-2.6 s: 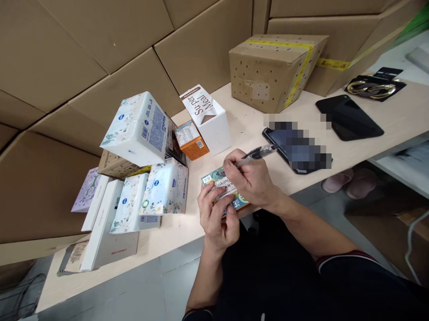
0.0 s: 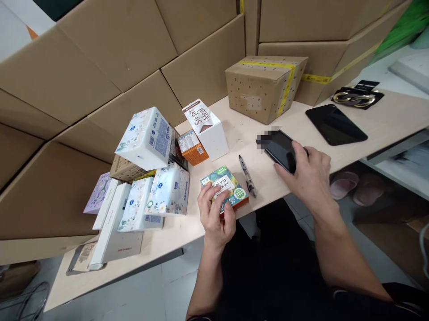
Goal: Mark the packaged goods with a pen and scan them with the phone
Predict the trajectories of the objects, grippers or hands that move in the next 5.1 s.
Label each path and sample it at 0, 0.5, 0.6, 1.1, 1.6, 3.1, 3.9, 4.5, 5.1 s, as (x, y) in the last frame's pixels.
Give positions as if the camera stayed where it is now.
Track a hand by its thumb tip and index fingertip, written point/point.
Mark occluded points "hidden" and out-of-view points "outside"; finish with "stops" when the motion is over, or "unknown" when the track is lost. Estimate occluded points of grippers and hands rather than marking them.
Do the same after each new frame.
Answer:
rugged black scanner phone: (283, 151) (235, 178) (236, 178) (233, 179) (233, 179) (280, 156) (299, 148) (307, 148) (307, 148)
small orange and green box: (225, 190) (221, 195) (220, 194) (218, 194) (219, 194) (224, 191) (224, 188) (224, 187) (255, 166)
left hand: (225, 203)/(229, 194) (226, 203)/(224, 190) (225, 203)/(218, 187) (224, 202)/(214, 181) (224, 201)/(215, 182) (223, 201)/(211, 182) (224, 200)/(211, 182) (226, 198)/(199, 178) (225, 218)/(201, 201)
right hand: (277, 165)/(293, 142) (239, 199)/(250, 170) (239, 198)/(249, 169) (238, 198)/(247, 171) (238, 199)/(245, 172) (273, 174)/(290, 147) (286, 161)/(307, 139) (255, 180)/(250, 168) (255, 176)/(269, 128)

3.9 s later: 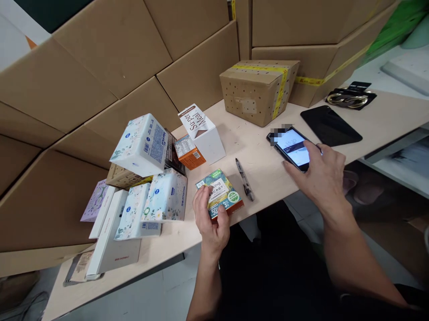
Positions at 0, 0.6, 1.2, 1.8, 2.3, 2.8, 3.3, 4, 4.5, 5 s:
clear and black pen: (244, 179) (244, 179) (244, 179) (244, 179) (244, 179) (244, 179) (244, 179) hidden hidden (254, 173)
small orange and green box: (219, 194) (219, 193) (248, 171) (233, 115) (240, 115) stops
white Super Meal box: (202, 133) (202, 133) (202, 133) (202, 133) (200, 132) (225, 137) (212, 184) (216, 190) (218, 183) (218, 183)
left hand: (220, 206)/(207, 188) (222, 203)/(196, 184) (221, 224)/(196, 209) (221, 208)/(212, 192) (220, 206)/(212, 191) (211, 205)/(192, 192) (191, 210)/(178, 195) (183, 220)/(179, 204) (196, 207)/(182, 196) (194, 204)/(182, 196)
right hand: (282, 163)/(303, 141) (250, 185)/(245, 173) (250, 182)/(262, 133) (223, 120)/(228, 101) (200, 146)/(208, 125) (251, 157)/(255, 128) (242, 185)/(235, 148) (253, 197)/(254, 178) (255, 182)/(250, 178) (248, 175)/(244, 166)

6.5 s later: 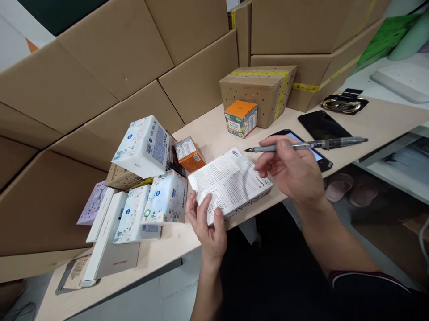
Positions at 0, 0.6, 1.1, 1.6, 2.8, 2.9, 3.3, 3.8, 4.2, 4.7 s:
clear and black pen: (307, 145) (280, 157) (302, 153) (311, 183) (258, 152) (256, 151) (252, 153) (304, 133) (261, 166) (264, 171)
left hand: (215, 208)/(209, 195) (214, 212)/(184, 196) (214, 215)/(186, 212) (211, 225)/(205, 202) (223, 212)/(226, 200) (222, 212)/(226, 200) (222, 211)/(227, 200) (229, 209)/(226, 200) stops
right hand: (276, 140)/(261, 145) (262, 145)/(252, 136) (290, 146)/(275, 137) (286, 168)/(281, 163) (234, 164)/(238, 171) (234, 165)/(237, 173) (233, 167)/(237, 176) (262, 144)/(258, 152) (258, 169)/(261, 167) (283, 163)/(303, 142)

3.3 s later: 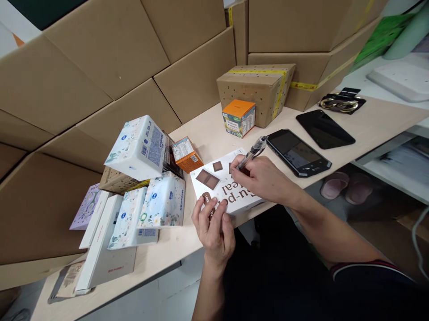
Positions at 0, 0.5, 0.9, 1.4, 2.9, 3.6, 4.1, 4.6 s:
clear and black pen: (251, 154) (313, 134) (264, 169) (254, 171) stops
rugged black scanner phone: (298, 153) (298, 153) (298, 153) (297, 152) (237, 188) (240, 187) (240, 188) (270, 171)
white Super Meal box: (227, 185) (232, 185) (228, 182) (229, 183) (218, 187) (219, 187) (219, 188) (223, 185)
left hand: (221, 214)/(226, 203) (228, 211)/(225, 202) (226, 210)/(223, 202) (227, 209)/(224, 203) (222, 205)/(217, 187) (222, 204)/(213, 188) (223, 204)/(209, 191) (222, 205)/(210, 192)
right hand: (232, 168)/(236, 178) (261, 145)/(258, 153) (257, 170)/(260, 168) (282, 164)/(302, 142) (240, 205)/(248, 177) (240, 204)/(250, 178) (241, 204)/(250, 178) (259, 189)/(280, 159)

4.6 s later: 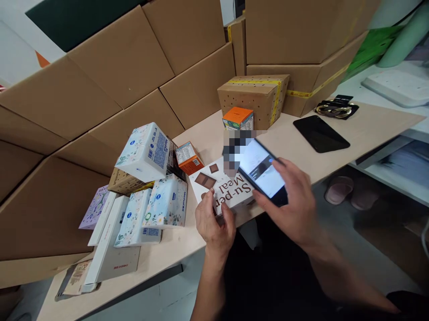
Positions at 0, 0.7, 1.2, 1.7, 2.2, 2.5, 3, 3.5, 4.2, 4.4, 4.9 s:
rugged black scanner phone: (260, 170) (288, 158) (292, 161) stops
white Super Meal box: (223, 186) (227, 184) (225, 186) (218, 189) (222, 118) (216, 127) stops
small orange and green box: (189, 159) (189, 159) (189, 159) (189, 159) (189, 159) (189, 159) (184, 158) (218, 182) (219, 187) (222, 188) (224, 186)
left hand: (222, 205)/(210, 192) (223, 206)/(213, 194) (212, 217)/(190, 201) (188, 202)/(169, 190) (203, 203)/(186, 189) (208, 202)/(191, 189) (207, 202)/(191, 190) (211, 203)/(205, 188) (224, 208)/(216, 189) (215, 207)/(208, 190) (212, 205)/(208, 189)
right hand: (256, 189)/(273, 161) (280, 170)/(293, 151) (258, 198)/(255, 180) (250, 205)/(243, 170) (234, 131)/(248, 106) (223, 131)/(232, 104) (180, 168)/(184, 153) (221, 201)/(222, 181) (231, 203)/(234, 190) (233, 197)/(236, 188) (236, 194)/(232, 178)

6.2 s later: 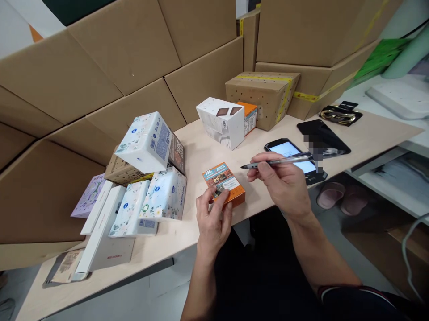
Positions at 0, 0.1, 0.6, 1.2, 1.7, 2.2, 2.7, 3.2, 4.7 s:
clear and black pen: (285, 160) (272, 161) (254, 167) (249, 166) (275, 158) (249, 170) (247, 174) hidden hidden
rugged black scanner phone: (295, 160) (295, 160) (295, 160) (295, 160) (295, 160) (295, 160) (290, 159) (258, 174) (239, 182)
left hand: (227, 205)/(228, 190) (227, 204)/(228, 190) (227, 204)/(228, 190) (227, 204)/(228, 190) (226, 202)/(226, 189) (225, 202)/(221, 189) (226, 202)/(222, 188) (226, 202)/(222, 185) (227, 201)/(217, 183)
right hand: (258, 162)/(253, 159) (252, 164)/(247, 167) (232, 174)/(233, 176) (229, 176)/(228, 178) (253, 162)/(252, 165) (246, 178)/(252, 174) (279, 172)/(302, 151) (258, 193)/(272, 163) (241, 200)/(251, 171)

